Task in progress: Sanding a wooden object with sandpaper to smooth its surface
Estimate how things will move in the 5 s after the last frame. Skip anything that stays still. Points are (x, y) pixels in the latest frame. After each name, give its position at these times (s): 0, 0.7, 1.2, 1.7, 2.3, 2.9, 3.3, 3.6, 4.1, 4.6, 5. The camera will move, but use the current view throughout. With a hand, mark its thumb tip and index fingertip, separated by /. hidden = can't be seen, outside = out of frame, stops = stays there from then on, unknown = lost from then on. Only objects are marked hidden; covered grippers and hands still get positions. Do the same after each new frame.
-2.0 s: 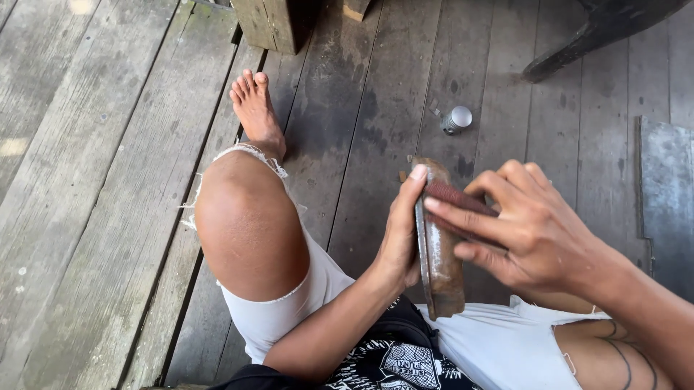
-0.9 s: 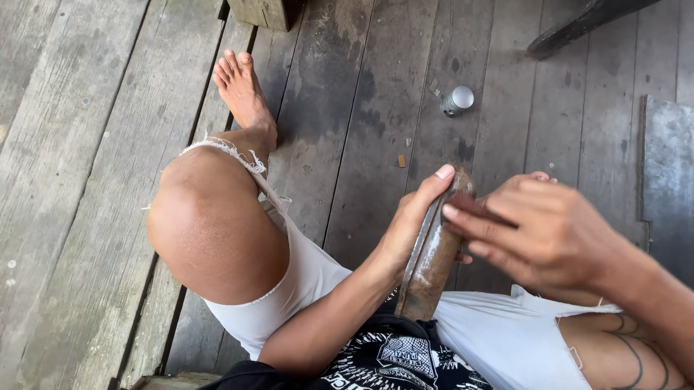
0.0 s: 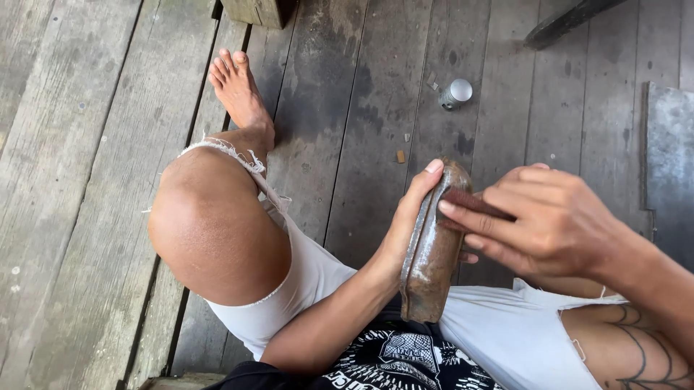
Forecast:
folded reddish-brown sandpaper: (475, 206) (460, 242) (496, 193) (491, 202) (478, 235) (469, 245) (477, 209) (479, 213) (478, 211) (463, 253) (481, 209)
left hand: (429, 168)/(475, 197) (441, 177)/(464, 201) (442, 174)/(483, 199) (438, 175)/(478, 202) (436, 173)/(470, 201) (436, 171)/(472, 195) (432, 170)/(467, 207) (441, 173)/(476, 216) (437, 171)/(477, 209) (444, 173)/(473, 202) (435, 174)/(485, 216)
right hand: (474, 230)/(449, 213) (464, 267)/(434, 241) (494, 230)/(466, 203) (494, 236)/(465, 214) (482, 262)/(447, 229) (478, 256)/(439, 249) (484, 224)/(451, 204) (479, 228)/(448, 207) (486, 231)/(448, 213) (469, 256)/(428, 250) (483, 222)/(452, 203)

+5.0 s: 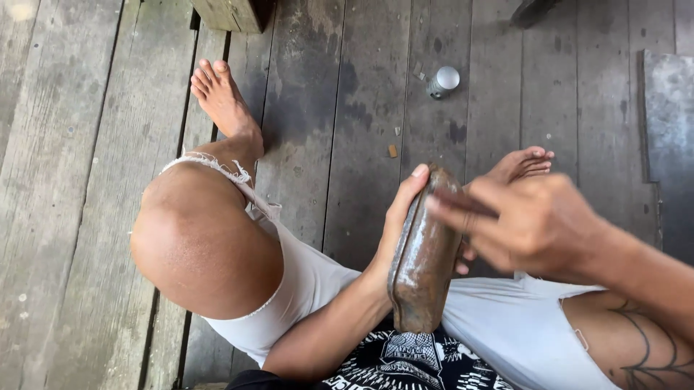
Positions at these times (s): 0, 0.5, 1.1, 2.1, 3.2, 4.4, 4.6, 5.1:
rusty brown oblong metal casing: (425, 251) (429, 250) (427, 248) (438, 246) (451, 252) (430, 262) (434, 262) (428, 257)
folded reddish-brown sandpaper: (464, 203) (457, 237) (461, 220) (490, 162) (527, 212) (468, 222) (456, 238) (440, 268)
left hand: (416, 170)/(471, 208) (428, 167)/(474, 204) (419, 164)/(468, 202) (405, 165)/(461, 196) (407, 160)/(471, 204) (427, 185)/(467, 218) (428, 185)/(451, 212) (423, 185)/(465, 210)
right hand: (468, 216)/(434, 199) (465, 241)/(422, 236) (455, 226)/(424, 214) (503, 184)/(458, 171) (511, 259)/(485, 223) (467, 247)/(441, 216) (470, 252)/(431, 236) (461, 287)/(417, 273)

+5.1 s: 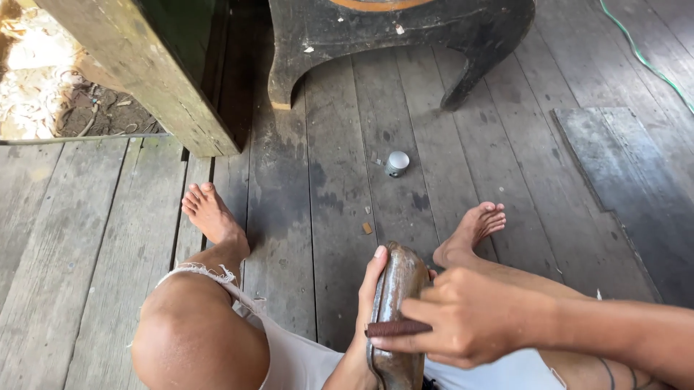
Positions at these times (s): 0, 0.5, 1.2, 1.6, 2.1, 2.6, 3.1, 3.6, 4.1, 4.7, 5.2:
folded reddish-brown sandpaper: (398, 328) (398, 319) (407, 305) (408, 294) (410, 265) (405, 286) (450, 208) (494, 176) (431, 297) (425, 270) (421, 266)
left hand: (378, 252)/(421, 266) (379, 256)/(407, 268) (372, 250)/(417, 268) (372, 252)/(402, 275) (366, 243)/(419, 263) (369, 246)/(403, 261) (362, 245)/(415, 256) (361, 252)/(417, 256) (371, 248)/(417, 259) (375, 245)/(427, 252) (372, 243)/(425, 252)
right hand: (420, 343)/(379, 337) (424, 339)/(384, 325) (426, 320)/(387, 309) (419, 304)/(384, 294) (424, 277)/(388, 271) (412, 284)/(387, 290) (455, 224)/(419, 216) (483, 207)/(458, 184) (421, 309)/(403, 305) (428, 283)/(405, 283) (430, 288)/(397, 281)

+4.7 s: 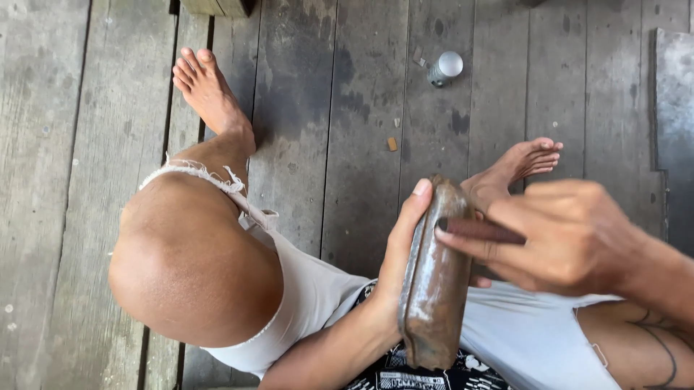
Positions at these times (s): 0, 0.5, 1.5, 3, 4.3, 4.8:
rusty brown oblong metal casing: (437, 273) (435, 271) (443, 262) (438, 256) (439, 252) (445, 254)
folded reddish-brown sandpaper: (479, 231) (479, 226) (477, 259) (551, 154) (477, 222) (472, 235)
left hand: (422, 187)/(483, 208) (417, 184)/(479, 207) (421, 188)/(471, 204) (414, 185)/(466, 198) (427, 184)/(454, 209) (428, 185)/(458, 206)
right hand: (478, 246)/(451, 241) (480, 252)/(444, 239) (470, 263)/(449, 265) (545, 190)/(497, 164) (476, 226)/(448, 232) (480, 240)/(432, 239)

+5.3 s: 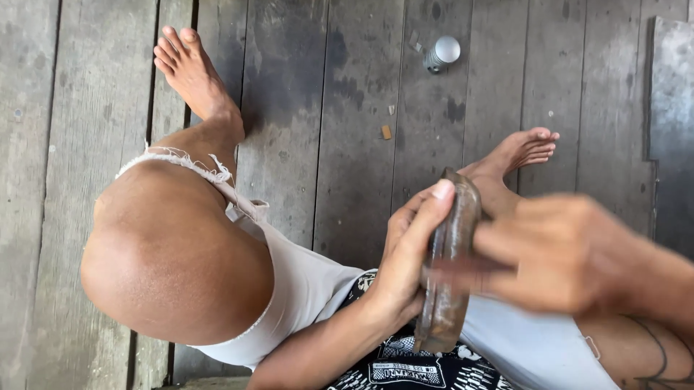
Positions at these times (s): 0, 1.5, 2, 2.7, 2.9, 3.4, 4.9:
rusty brown oblong metal casing: (448, 261) (429, 250) (412, 229) (414, 234) (387, 213) stops
folded reddish-brown sandpaper: (468, 266) (476, 274) (466, 247) (441, 223) (462, 246) (462, 248) (458, 240)
left hand: (442, 198)/(467, 194) (413, 250)/(407, 150) (381, 216)/(366, 169) (379, 218)/(366, 179) (329, 189)/(337, 157) (328, 188)/(338, 159) (338, 192)/(335, 162)
right hand: (460, 270)/(441, 270) (476, 301)/(438, 271) (429, 327)/(432, 237) (413, 364)/(413, 214) (435, 372)/(432, 238) (440, 384)/(434, 240) (435, 374)/(429, 238)

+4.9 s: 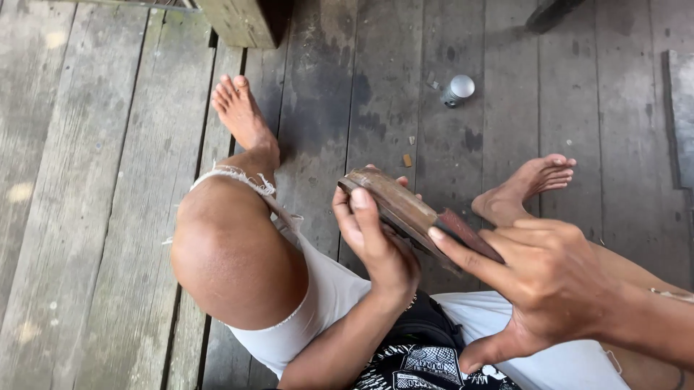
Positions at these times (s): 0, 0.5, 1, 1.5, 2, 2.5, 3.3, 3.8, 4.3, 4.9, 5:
rusty brown oblong metal casing: (403, 217) (435, 241) (430, 259) (440, 263) (421, 216) (437, 235) (428, 217) (453, 235) (419, 210) (446, 225) (477, 249)
folded reddish-brown sandpaper: (468, 237) (545, 113) (622, 98) (615, 104) (518, 233) (493, 187) (504, 221) (482, 198) (535, 234) (522, 206) (488, 181)
left hand: (359, 197)/(356, 173) (388, 220)/(383, 179) (353, 187)/(438, 179) (373, 196)/(459, 191) (360, 172)/(392, 162) (396, 204)/(394, 173) (372, 187)/(388, 166) (409, 195)/(410, 170) (358, 180)/(378, 155) (390, 195)/(402, 170) (429, 200)/(436, 176)
right hand: (451, 364)/(442, 236) (551, 172)/(506, 91) (602, 138)/(574, 71) (625, 168)/(571, 78) (509, 323)/(481, 228) (497, 324)/(461, 179) (513, 359)/(470, 224) (483, 330)/(450, 196) (529, 317)/(491, 230) (557, 340)/(479, 204) (490, 311)/(456, 182)

